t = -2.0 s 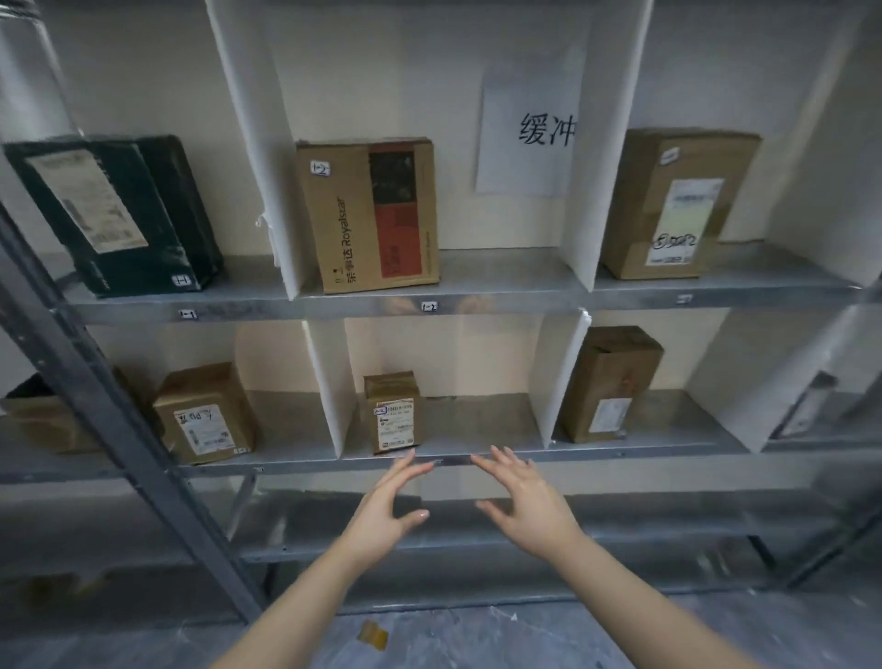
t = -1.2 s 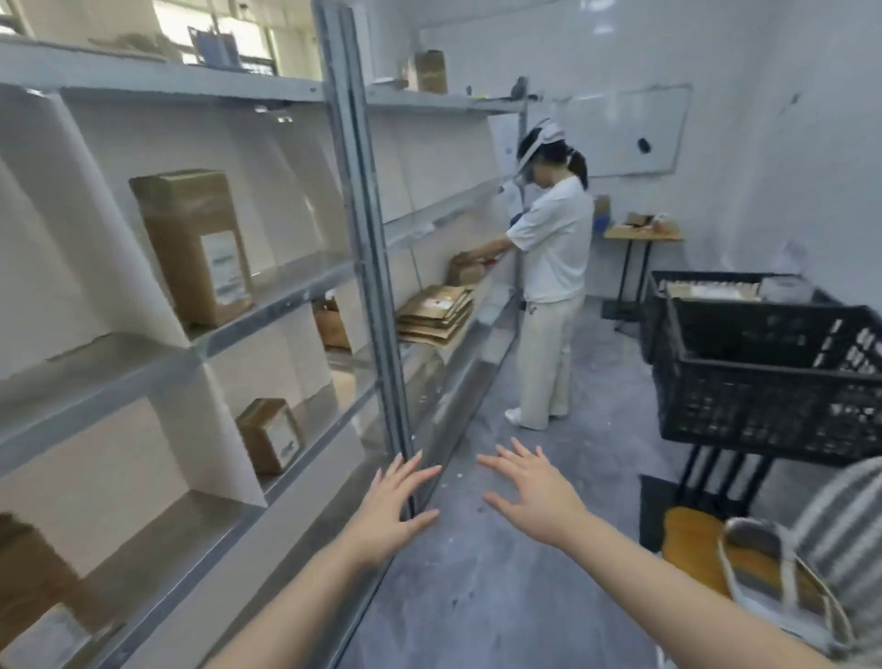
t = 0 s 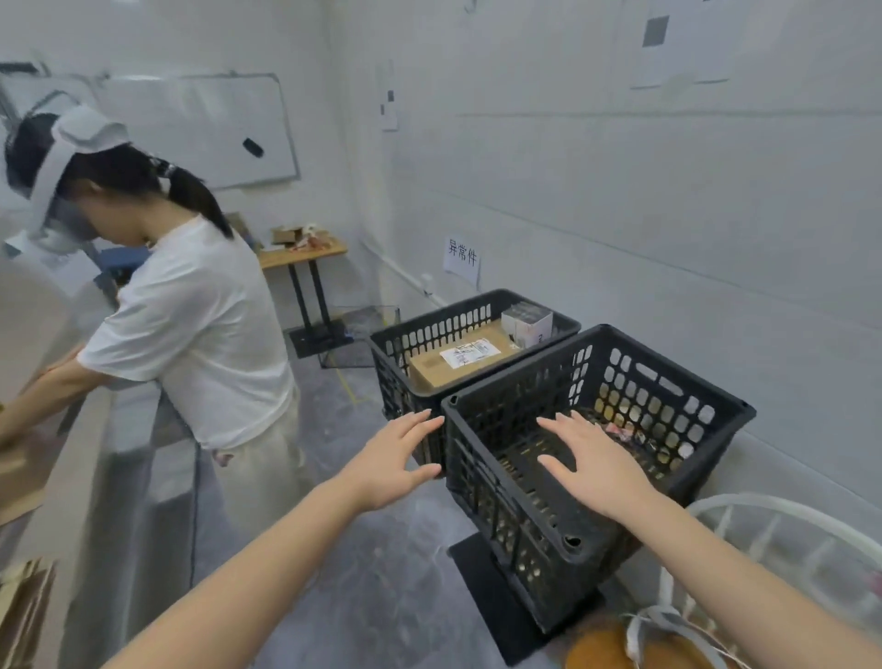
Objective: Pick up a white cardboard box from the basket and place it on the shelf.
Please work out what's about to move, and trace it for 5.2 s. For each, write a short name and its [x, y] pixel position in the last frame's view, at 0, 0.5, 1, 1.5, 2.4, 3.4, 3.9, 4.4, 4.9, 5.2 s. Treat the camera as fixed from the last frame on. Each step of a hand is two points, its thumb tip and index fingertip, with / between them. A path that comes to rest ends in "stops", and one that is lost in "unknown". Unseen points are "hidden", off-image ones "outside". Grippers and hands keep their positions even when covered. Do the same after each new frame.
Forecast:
white cardboard box with black end: [526, 324] [526, 324] [526, 324] [523, 325] [523, 282] [594, 312] outside hidden hidden hidden
left hand: [441, 461]/[441, 412] [440, 347]/[447, 321] [471, 313]/[486, 296] [470, 308]/[484, 294] [490, 283]/[500, 260] [568, 299]/[590, 281] [748, 595]/[851, 616] unknown
right hand: [539, 450]/[537, 412] [506, 344]/[514, 323] [524, 318]/[542, 302] [517, 322]/[539, 299] [537, 257]/[554, 243] [579, 307]/[627, 293] outside unknown

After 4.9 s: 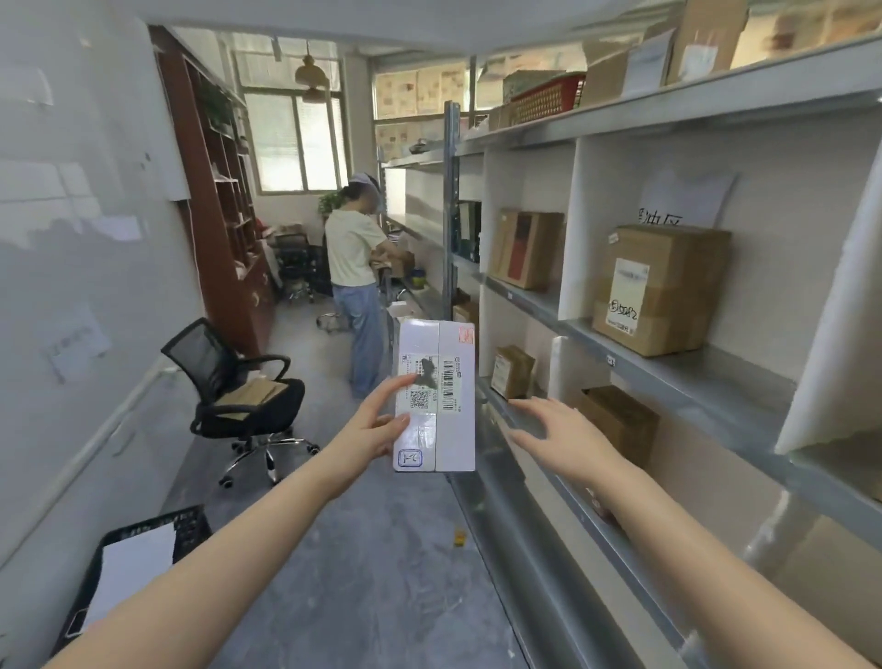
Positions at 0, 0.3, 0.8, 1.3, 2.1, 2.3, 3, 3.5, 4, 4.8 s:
white cardboard box with black end: [436, 396] [412, 319] [405, 285] [410, 259] [430, 276] [430, 288] [454, 322] [475, 336] [484, 340] [482, 342]
left hand: [411, 417]/[416, 378] [394, 332]/[400, 307] [390, 293]/[395, 276] [398, 265]/[403, 252] [417, 276]/[425, 266] [417, 286]/[430, 278] [445, 322]/[451, 309] [460, 338]/[466, 324] [467, 345]/[471, 331] [423, 337]/[435, 326]
right hand: [507, 425]/[509, 396] [468, 352]/[474, 337] [434, 296]/[444, 282] [430, 274]/[441, 264] [434, 294]/[449, 290] [431, 303]/[446, 299] [444, 331]/[456, 316] [466, 349]/[473, 334] [475, 358]/[481, 340] [431, 342]/[444, 331]

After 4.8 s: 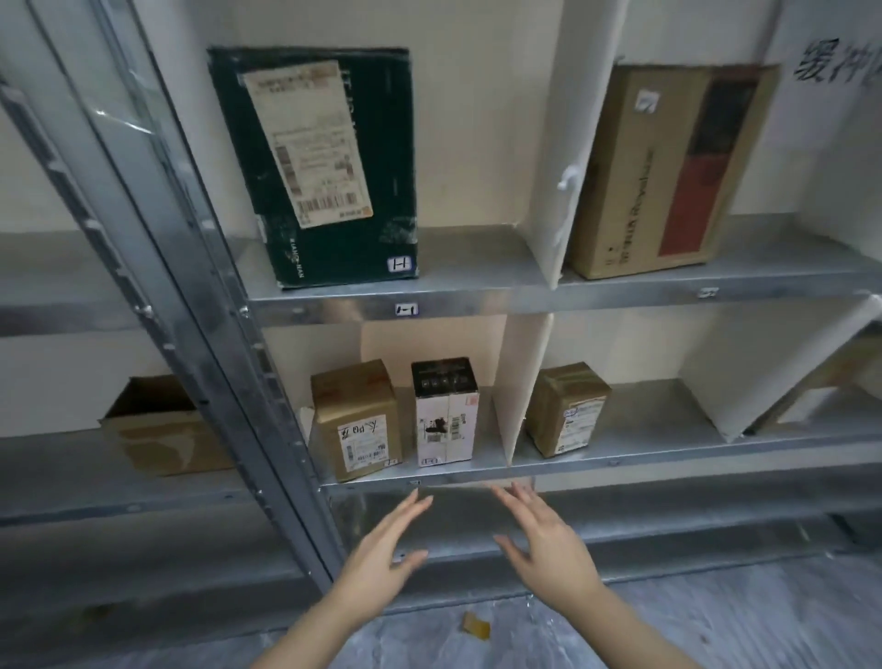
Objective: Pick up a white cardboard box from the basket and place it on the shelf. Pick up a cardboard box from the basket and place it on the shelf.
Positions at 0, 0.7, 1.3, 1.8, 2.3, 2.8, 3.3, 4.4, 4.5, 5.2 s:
left hand: [430, 552]/[437, 496] outside outside outside outside outside outside outside outside outside
right hand: [493, 531]/[495, 478] outside outside outside unknown

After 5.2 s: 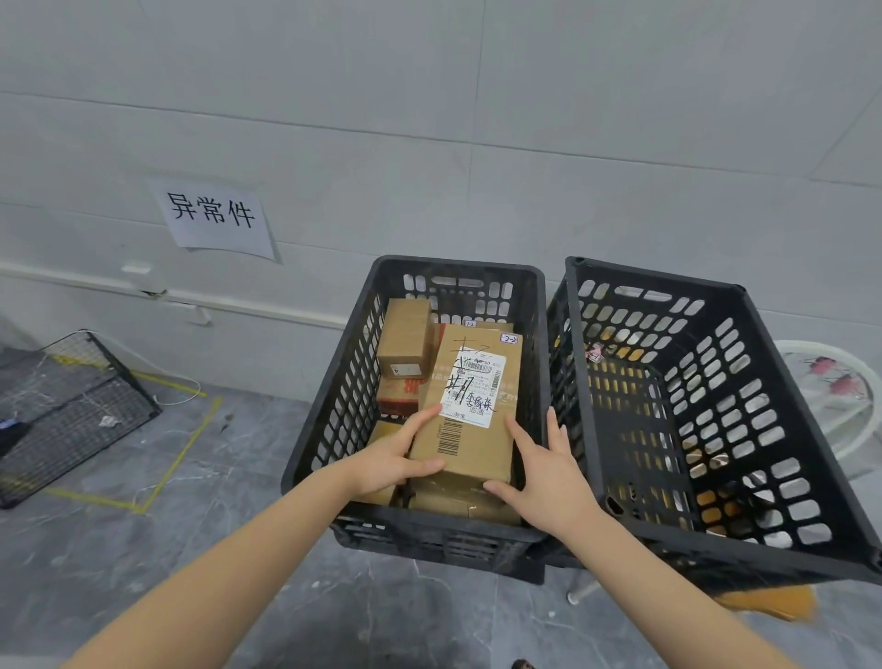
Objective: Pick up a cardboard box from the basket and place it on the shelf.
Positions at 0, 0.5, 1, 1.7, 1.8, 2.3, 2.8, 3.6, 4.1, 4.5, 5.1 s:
long brown box with scribbled label: [469, 406] [525, 267] [733, 278] outside outside outside hidden hidden hidden hidden hidden
left hand: [447, 464]/[442, 405] [503, 376]/[477, 276] [676, 371]/[642, 263] outside outside outside unknown
right hand: [482, 477]/[511, 407] [543, 367]/[588, 291] [715, 407]/[795, 336] outside outside outside unknown

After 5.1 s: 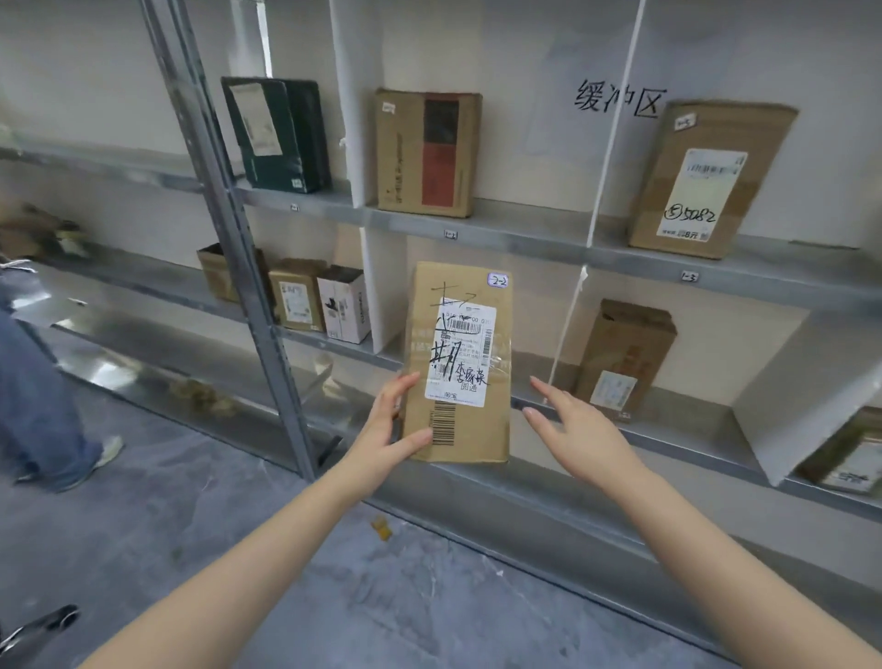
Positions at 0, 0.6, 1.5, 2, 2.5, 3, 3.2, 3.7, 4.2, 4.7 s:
long brown box with scribbled label: [459, 363] [474, 324] [494, 326] [488, 326] [495, 311] [495, 311] [495, 311] hidden hidden hidden
left hand: [436, 432]/[420, 374] [452, 367]/[447, 327] [468, 365]/[477, 335] [459, 373]/[468, 342] [452, 374]/[463, 342] [701, 395]/[720, 354] outside unknown
right hand: [525, 406]/[529, 374] [492, 363]/[518, 334] [505, 376]/[509, 345] [491, 387]/[502, 355] [494, 382]/[509, 356] [754, 462]/[798, 430] outside unknown

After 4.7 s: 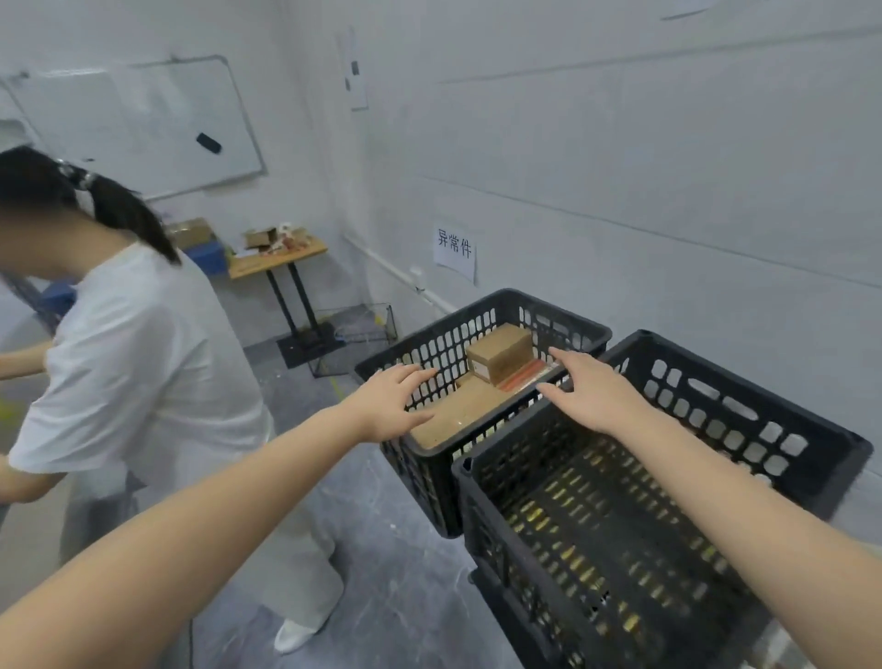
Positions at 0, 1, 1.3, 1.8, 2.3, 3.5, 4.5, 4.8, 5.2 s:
small brown box with white shipping label: [499, 352] [492, 338] [497, 342] [492, 331] [501, 265] [519, 238] outside hidden hidden
left hand: [434, 406]/[433, 363] [478, 354]/[478, 334] [494, 359]/[489, 335] [490, 340]/[500, 325] [481, 272]/[487, 260] [490, 255]/[499, 225] outside unknown
right hand: [536, 380]/[550, 343] [492, 350]/[515, 340] [490, 355]/[513, 344] [499, 348]/[518, 335] [487, 282]/[512, 264] [511, 274]/[535, 239] unknown

